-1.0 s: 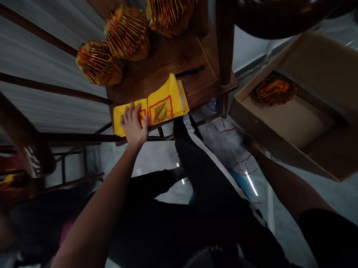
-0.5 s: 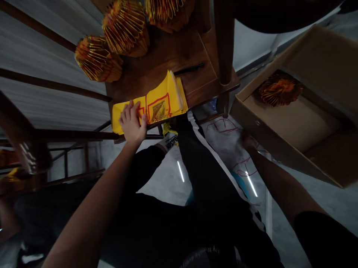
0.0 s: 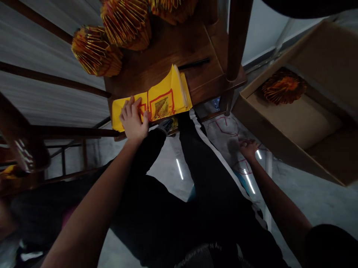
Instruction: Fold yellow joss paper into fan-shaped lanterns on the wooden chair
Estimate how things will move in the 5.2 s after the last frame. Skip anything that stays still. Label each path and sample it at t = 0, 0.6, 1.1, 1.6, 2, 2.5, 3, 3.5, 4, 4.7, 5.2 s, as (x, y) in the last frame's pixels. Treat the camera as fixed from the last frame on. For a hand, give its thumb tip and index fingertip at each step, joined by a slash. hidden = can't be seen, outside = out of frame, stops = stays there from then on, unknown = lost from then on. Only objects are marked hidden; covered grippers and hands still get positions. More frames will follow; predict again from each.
stack of yellow joss paper: (150, 106) (150, 103) (149, 102) (148, 99) (148, 98) (152, 102) (146, 104) (150, 108) stops
black utility knife: (194, 64) (194, 64) (194, 64) (194, 64) (194, 64) (194, 64) (194, 64) (194, 64) (194, 64) (191, 48) (149, 90)
loose red string: (243, 161) (243, 161) (248, 155) (253, 156) (245, 151) (246, 144) (252, 158) hidden hidden hidden hidden
left hand: (148, 112)/(141, 99) (148, 111)/(141, 98) (148, 107)/(140, 99) (149, 100)/(145, 95) (146, 98)/(143, 96) (148, 100)/(142, 95) (155, 104)/(144, 93) (157, 118)/(151, 106) (150, 124)/(155, 115) (151, 117)/(155, 116) (153, 117)/(156, 116)

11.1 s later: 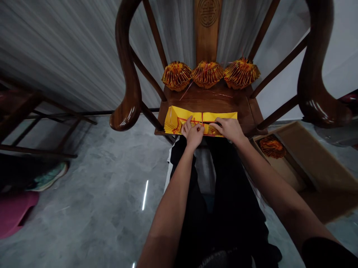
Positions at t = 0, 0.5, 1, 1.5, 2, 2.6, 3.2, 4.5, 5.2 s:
black utility knife: (210, 123) (209, 123) (209, 122) (210, 122) (210, 122) (208, 122) (208, 122) (222, 114) (237, 114)
right hand: (210, 123)/(216, 125) (209, 122)/(215, 123) (209, 121)/(215, 122) (212, 121)/(219, 122) (211, 121)/(217, 122) (209, 121)/(215, 122) (210, 120)/(214, 123) (224, 116)/(223, 118) (239, 115)/(245, 128)

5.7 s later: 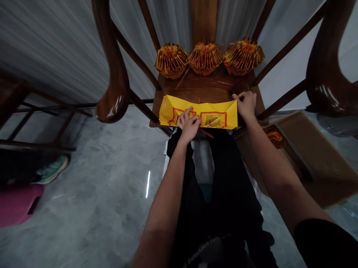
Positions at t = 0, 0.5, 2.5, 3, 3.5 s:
stack of yellow joss paper: (198, 114) (198, 114) hidden hidden (202, 142)
black utility knife: (238, 98) (246, 97) hidden hidden hidden
right hand: (233, 92)/(238, 101) (240, 89)/(244, 102) (222, 103)/(220, 99) (223, 99)/(222, 97) (225, 95)/(224, 96)

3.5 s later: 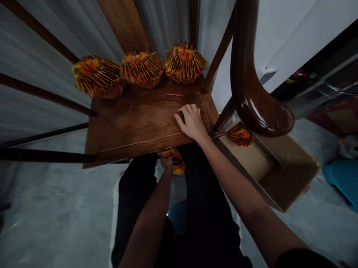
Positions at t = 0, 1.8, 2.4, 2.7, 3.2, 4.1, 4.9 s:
stack of yellow joss paper: (174, 161) outside (168, 240) (173, 239) (178, 248) (149, 207) (138, 131)
left hand: (173, 152)/(168, 151) (146, 263)/(160, 236) (161, 247)/(166, 237) (158, 254)/(153, 257) outside/(154, 267) (100, 226)/(105, 222) (115, 142)/(109, 128)

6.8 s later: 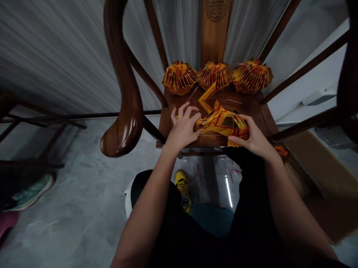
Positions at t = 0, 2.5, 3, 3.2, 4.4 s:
stack of yellow joss paper: (215, 121) (212, 130) (208, 133) stops
left hand: (202, 129)/(201, 124) (187, 129)/(181, 117) (213, 151)/(213, 127) (212, 150)/(214, 125) (195, 153)/(194, 123)
right hand: (229, 137)/(234, 116) (233, 125)/(239, 124) (226, 131)/(232, 128) (226, 124)/(237, 107) (223, 132)/(227, 121)

